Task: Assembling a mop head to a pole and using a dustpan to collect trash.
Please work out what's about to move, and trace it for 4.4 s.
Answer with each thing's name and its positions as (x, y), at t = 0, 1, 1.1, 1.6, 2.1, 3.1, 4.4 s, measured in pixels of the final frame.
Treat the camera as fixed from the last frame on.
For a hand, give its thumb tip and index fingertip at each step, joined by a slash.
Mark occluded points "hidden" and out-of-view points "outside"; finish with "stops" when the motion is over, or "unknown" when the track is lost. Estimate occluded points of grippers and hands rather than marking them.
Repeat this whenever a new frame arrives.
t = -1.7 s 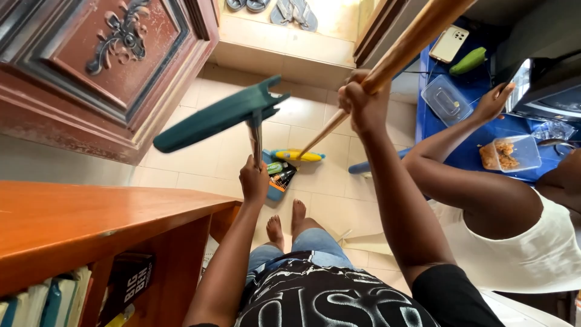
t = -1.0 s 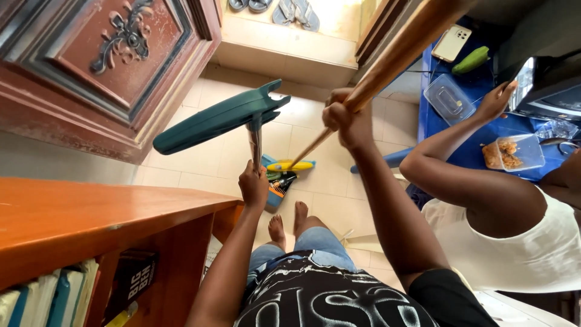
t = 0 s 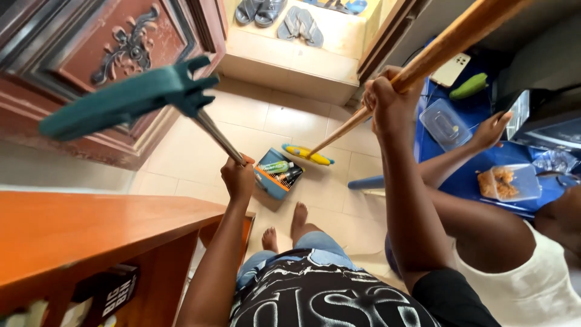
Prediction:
blue long-handled dustpan: (275, 176) (297, 115) (295, 103) (278, 44) outside outside outside
yellow broom with wooden handle: (361, 116) (420, 15) outside outside outside outside outside
green plastic bottle: (277, 166) (300, 105) (298, 94) (284, 36) outside outside outside
dark bottle with yellow cap: (290, 176) (311, 116) (310, 105) (294, 49) outside outside outside
left hand: (246, 165)/(251, 162) (273, 76)/(277, 72) (271, 62)/(274, 57) outside outside outside outside
right hand: (373, 80)/(382, 94) outside/(427, 8) outside outside outside outside outside

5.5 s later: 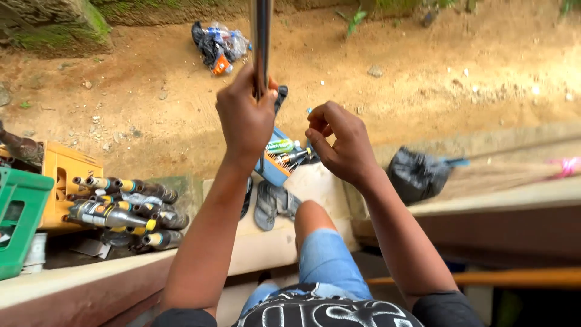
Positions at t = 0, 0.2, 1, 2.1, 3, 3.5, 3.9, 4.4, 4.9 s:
blue long-handled dustpan: (275, 162) (292, 123) (259, 8) outside outside outside outside outside outside
green plastic bottle: (282, 146) (290, 132) hidden hidden (207, 28) (227, 43) (253, 78) stops
dark bottle with yellow cap: (297, 157) (313, 113) hidden hidden outside outside (211, 69) stops
small crumpled black plastic bag: hidden hidden hidden hidden hidden hidden outside (189, 64) (189, 64)
left hand: (274, 91)/(267, 81) (289, 52)/(285, 44) (295, 22)/(289, 14) outside outside outside outside outside outside
right hand: (309, 133)/(313, 122) (324, 36)/(331, 8) outside outside outside outside outside outside outside

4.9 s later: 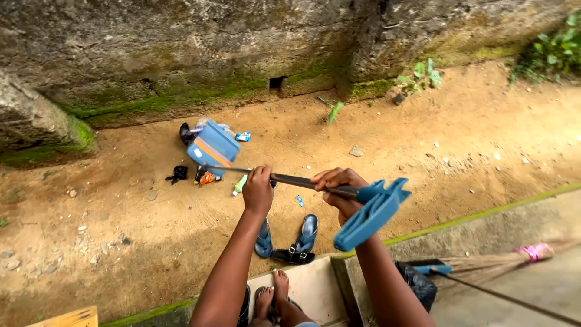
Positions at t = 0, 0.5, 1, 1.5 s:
blue long-handled dustpan: (212, 149) (271, 189) (315, 226) (366, 300)
left hand: (268, 177)/(270, 176) (290, 203)/(291, 201) (330, 233)/(331, 227) (385, 277)/(386, 276)
right hand: (325, 197)/(335, 190) (323, 232)/(325, 224) (391, 266)/(398, 257) (412, 298)/(422, 283)

